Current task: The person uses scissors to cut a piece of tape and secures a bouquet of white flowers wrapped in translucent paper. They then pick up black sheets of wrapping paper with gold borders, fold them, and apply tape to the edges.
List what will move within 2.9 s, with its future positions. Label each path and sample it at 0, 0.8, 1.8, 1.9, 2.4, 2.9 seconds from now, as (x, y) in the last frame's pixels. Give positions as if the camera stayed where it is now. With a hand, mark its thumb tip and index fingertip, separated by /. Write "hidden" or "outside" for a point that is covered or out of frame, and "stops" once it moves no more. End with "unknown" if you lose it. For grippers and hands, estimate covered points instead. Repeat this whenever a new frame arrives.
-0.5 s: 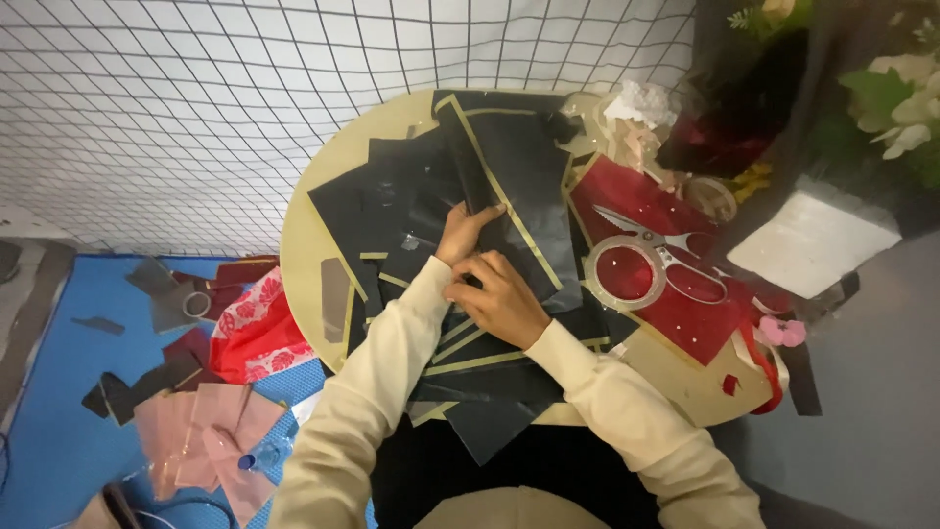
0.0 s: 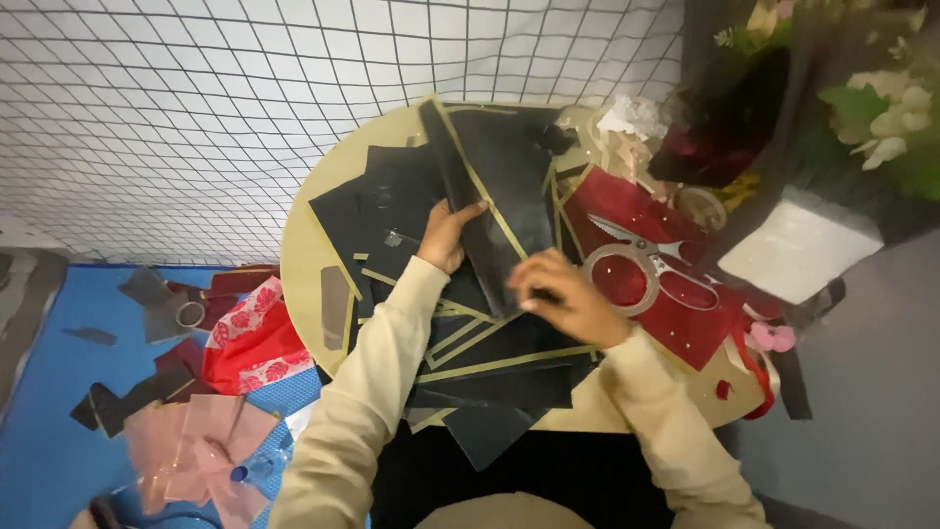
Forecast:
folded black wrapping sheet with gold border: (496, 206) (524, 234) (525, 235) (524, 235) (526, 236) (532, 226)
left hand: (485, 204)/(479, 199) (518, 239)/(513, 230) (519, 239)/(515, 230) (519, 238)/(515, 230) (523, 241)/(517, 231) (531, 245)/(515, 223)
right hand: (518, 298)/(521, 301) (538, 239)/(538, 233) (533, 231)/(532, 223) (531, 238)/(531, 224) (529, 249)/(538, 188) (523, 219)/(595, 170)

